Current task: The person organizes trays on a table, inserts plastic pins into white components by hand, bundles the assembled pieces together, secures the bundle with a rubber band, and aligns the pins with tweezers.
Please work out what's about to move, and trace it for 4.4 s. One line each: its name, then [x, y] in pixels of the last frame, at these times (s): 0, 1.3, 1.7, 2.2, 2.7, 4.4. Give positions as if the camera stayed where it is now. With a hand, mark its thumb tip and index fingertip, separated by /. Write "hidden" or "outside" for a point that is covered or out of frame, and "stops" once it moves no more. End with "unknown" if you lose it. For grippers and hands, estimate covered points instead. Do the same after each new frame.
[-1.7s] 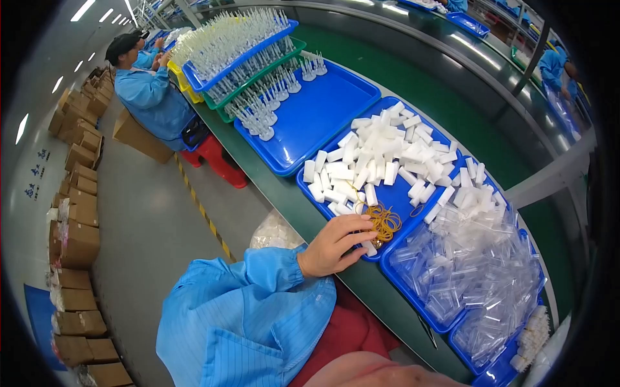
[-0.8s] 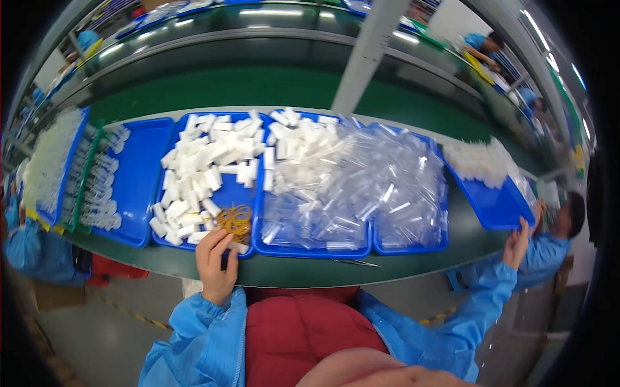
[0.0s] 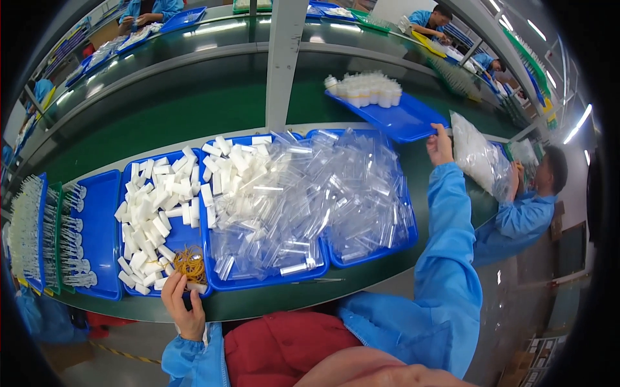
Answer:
blue tray with white bundles: [389, 111] [316, 101] [136, 128] stops
left hand: [193, 290]/[184, 277] [202, 292]/[184, 279] [201, 287]/[179, 274] [149, 294]/[130, 290] [121, 303]/[110, 301] [110, 305]/[107, 296]
right hand: [434, 121]/[435, 125] [311, 76]/[301, 65] [356, 92]/[343, 83] [213, 243]/[194, 246] [133, 282]/[121, 281] [114, 282]/[110, 279]

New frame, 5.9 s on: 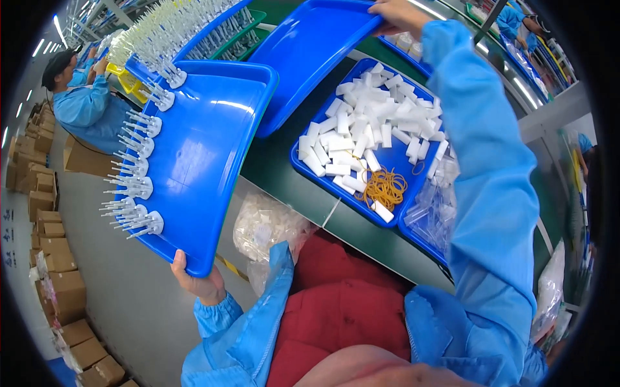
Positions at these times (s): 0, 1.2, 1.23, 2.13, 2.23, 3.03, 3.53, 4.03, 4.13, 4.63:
blue tray with pin holders: [194, 155] [272, 75] [271, 75] [273, 81] [276, 76] [275, 74] [281, 91] stops
empty blue tray: [310, 56] [539, 335] [537, 340] [516, 332] [515, 330] [517, 302] [519, 311] [526, 289] stops
left hand: [176, 253]/[170, 231] [246, 118]/[249, 110] [246, 119]/[249, 112] [243, 132]/[217, 122] [246, 130]/[220, 119] [252, 125]/[226, 116] [262, 134]/[232, 127] [258, 141]/[230, 131] [256, 143]/[229, 132] [237, 122]/[237, 114]
right hand: [373, 8]/[375, 15] outside outside [488, 364]/[489, 359] [488, 359]/[490, 356] [485, 339]/[485, 342] [511, 343]/[517, 344] [515, 326]/[519, 327] [515, 322]/[519, 322] [526, 305]/[534, 298]

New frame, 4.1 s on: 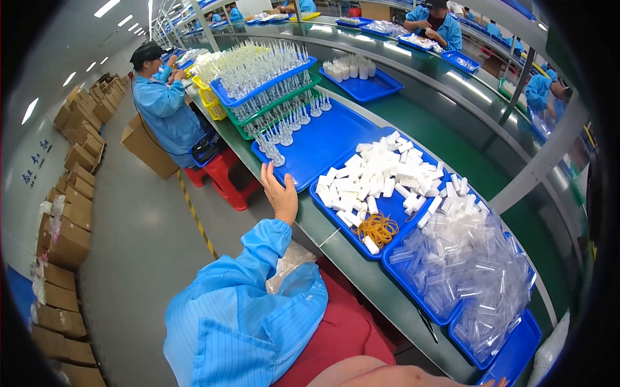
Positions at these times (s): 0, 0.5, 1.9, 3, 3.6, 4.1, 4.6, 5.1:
round plastic holder with pins: [275, 157] [276, 153] [375, 215] [396, 249] [405, 261] [380, 234] [363, 224] [383, 245]
white plastic sleeve: hidden hidden hidden [446, 235] [421, 261] [389, 233] [372, 222] [393, 247]
white plastic sleeve: hidden hidden hidden hidden hidden hidden [398, 191] [412, 223]
left hand: [289, 176]/[271, 162] [279, 156]/[281, 151] [368, 228]/[373, 217] [383, 263]/[386, 247] [392, 272]/[402, 260] [368, 250]/[376, 239] [362, 240]/[367, 228] [372, 257]/[381, 248]
right hand: [497, 383]/[503, 385] [510, 359]/[520, 352] [400, 206]/[396, 200] [453, 233]/[451, 217] [436, 258]/[435, 248] [418, 220]/[419, 213] [398, 206]/[400, 201] [422, 217]/[418, 210]

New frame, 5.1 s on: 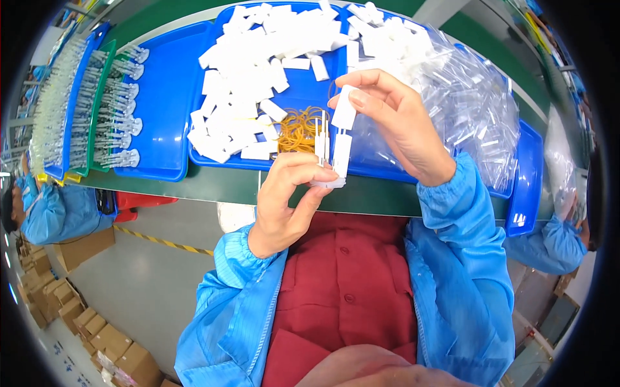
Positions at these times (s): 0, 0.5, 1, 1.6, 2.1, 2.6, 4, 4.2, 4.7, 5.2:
round plastic holder with pins: [329, 170] [348, 169] [344, 169] [283, 136] [290, 143] [332, 163] [319, 156] [317, 157] [267, 139] [271, 142]
white plastic sleeve: [342, 155] [362, 157] hidden hidden hidden hidden hidden hidden hidden hidden
white plastic sleeve: [345, 107] [377, 122] [362, 157] hidden hidden hidden hidden hidden hidden hidden
white plastic sleeve: hidden hidden hidden hidden [288, 79] [348, 95] [323, 134] [319, 139] hidden hidden
left hand: [325, 184]/[329, 172] [342, 181]/[352, 170] [337, 174]/[340, 171] [288, 150]/[281, 142] [292, 157]/[285, 139] [323, 181]/[340, 163] [311, 162]/[305, 154] [310, 166]/[304, 158] [275, 155]/[273, 148] [281, 158]/[281, 150]
right hand: [356, 91]/[340, 81] [388, 108]/[372, 95] [366, 157]/[360, 140] [278, 79]/[276, 65] [293, 82]/[287, 71] [351, 78]/[340, 74] [332, 150]/[330, 136] [328, 147]/[323, 125] [294, 55]/[285, 50] [321, 75]/[307, 66]

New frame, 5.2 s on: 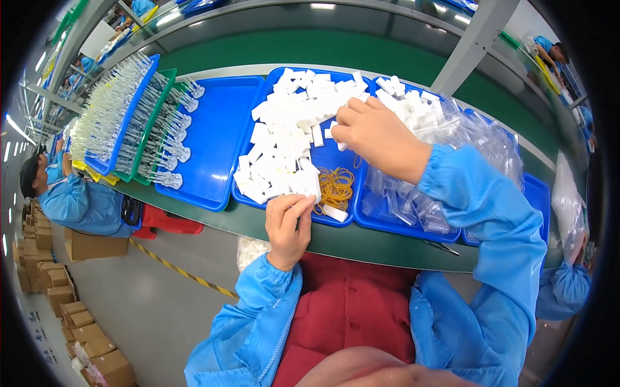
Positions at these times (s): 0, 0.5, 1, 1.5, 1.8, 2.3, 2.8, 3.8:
round plastic holder with pins: [304, 190] [353, 198] [359, 202] [355, 199] [356, 199] [351, 202] [317, 194] [332, 192]
white plastic sleeve: [340, 137] [372, 145] [381, 154] [377, 153] [375, 167] [360, 195] hidden hidden
left hand: [310, 204]/[312, 196] [343, 222]/[363, 211] [346, 223]/[368, 216] [342, 221]/[365, 212] [341, 221]/[364, 211] [345, 215]/[346, 215] [318, 211]/[314, 205] [328, 215]/[335, 203]
right hand: [350, 139]/[340, 131] [374, 139]/[368, 126] [383, 145]/[379, 138] [381, 142]/[374, 137] [378, 152]/[374, 145] [360, 197]/[364, 189] [337, 152]/[331, 144] [356, 155]/[355, 130]

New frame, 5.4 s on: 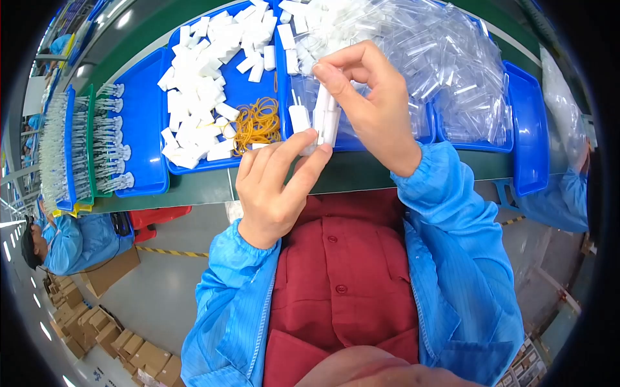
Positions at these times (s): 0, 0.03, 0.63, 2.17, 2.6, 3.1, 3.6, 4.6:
round plastic holder with pins: [316, 134] [316, 134] [317, 136] [260, 128] [255, 136] [263, 136] [288, 135] [293, 132]
clear plastic sleeve: hidden hidden hidden hidden hidden hidden [315, 90] [320, 105]
left hand: [303, 163]/[324, 147] [302, 163]/[322, 146] [309, 166]/[323, 146] [273, 137]/[254, 118] [267, 144]/[245, 128] [274, 144]/[255, 130] [292, 146]/[280, 132] [297, 144]/[287, 131]
right hand: [316, 75]/[326, 70] [316, 74]/[327, 69] [322, 81]/[334, 78] [346, 111]/[340, 103] [349, 134]/[344, 130] [313, 127]/[308, 123] [329, 82]/[310, 66] [325, 103]/[321, 80]

